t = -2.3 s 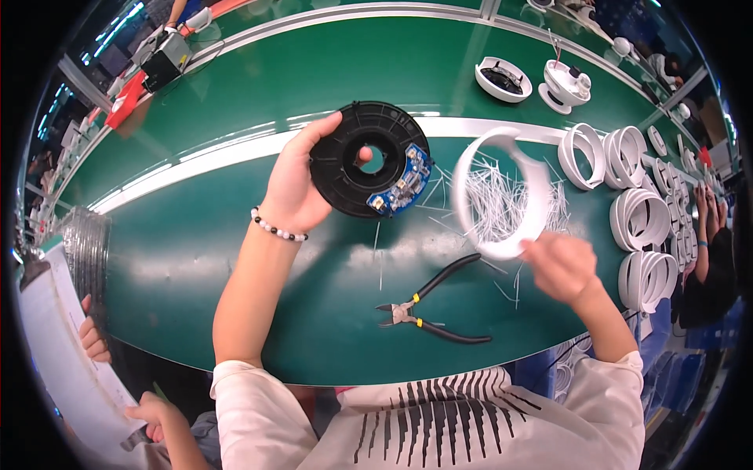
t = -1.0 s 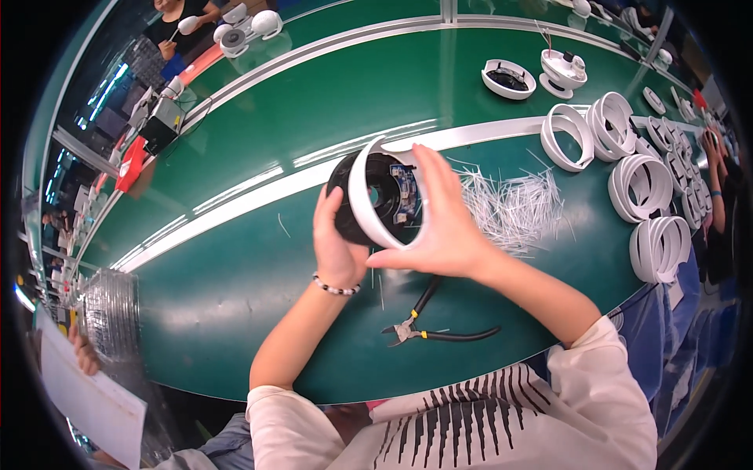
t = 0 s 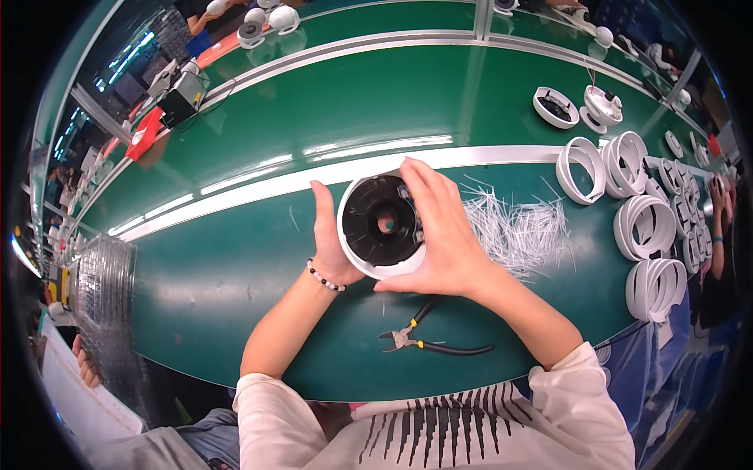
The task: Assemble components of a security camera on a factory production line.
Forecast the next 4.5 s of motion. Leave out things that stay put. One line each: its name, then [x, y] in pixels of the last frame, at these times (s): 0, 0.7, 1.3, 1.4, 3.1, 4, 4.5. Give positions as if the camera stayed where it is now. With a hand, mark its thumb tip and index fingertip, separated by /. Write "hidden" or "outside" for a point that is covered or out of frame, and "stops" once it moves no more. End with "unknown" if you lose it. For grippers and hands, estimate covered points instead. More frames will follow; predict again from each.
black round camera plate with blue circuit board: [384, 222] [339, 132] [540, 120] stops
white plastic housing ring: [381, 223] [341, 130] [540, 121] stops
left hand: [307, 181]/[396, 175] [311, 123]/[327, 116] [295, 142]/[290, 140] [291, 151]/[285, 147] [298, 346]/[313, 328] [243, 405]/[282, 374] [228, 395]/[269, 369]
right hand: [387, 276]/[412, 164] [414, 318]/[417, 253] [431, 370]/[416, 324] [434, 370]/[417, 320] [283, 339]/[294, 389] [226, 370]/[247, 365] [395, 357]/[372, 316]

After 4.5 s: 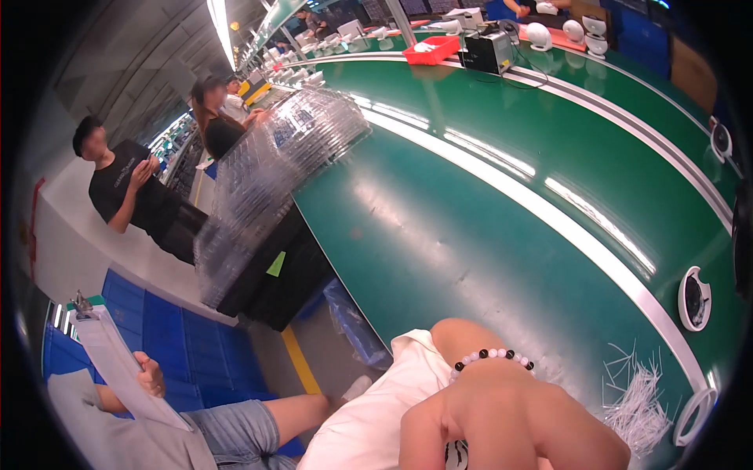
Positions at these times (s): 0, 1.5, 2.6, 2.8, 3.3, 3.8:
left hand: outside/[539, 467] outside outside outside unknown
right hand: [509, 446]/[534, 407] outside [504, 451]/[545, 402] [504, 450]/[543, 401] [503, 444]/[550, 398] [491, 441]/[533, 397]

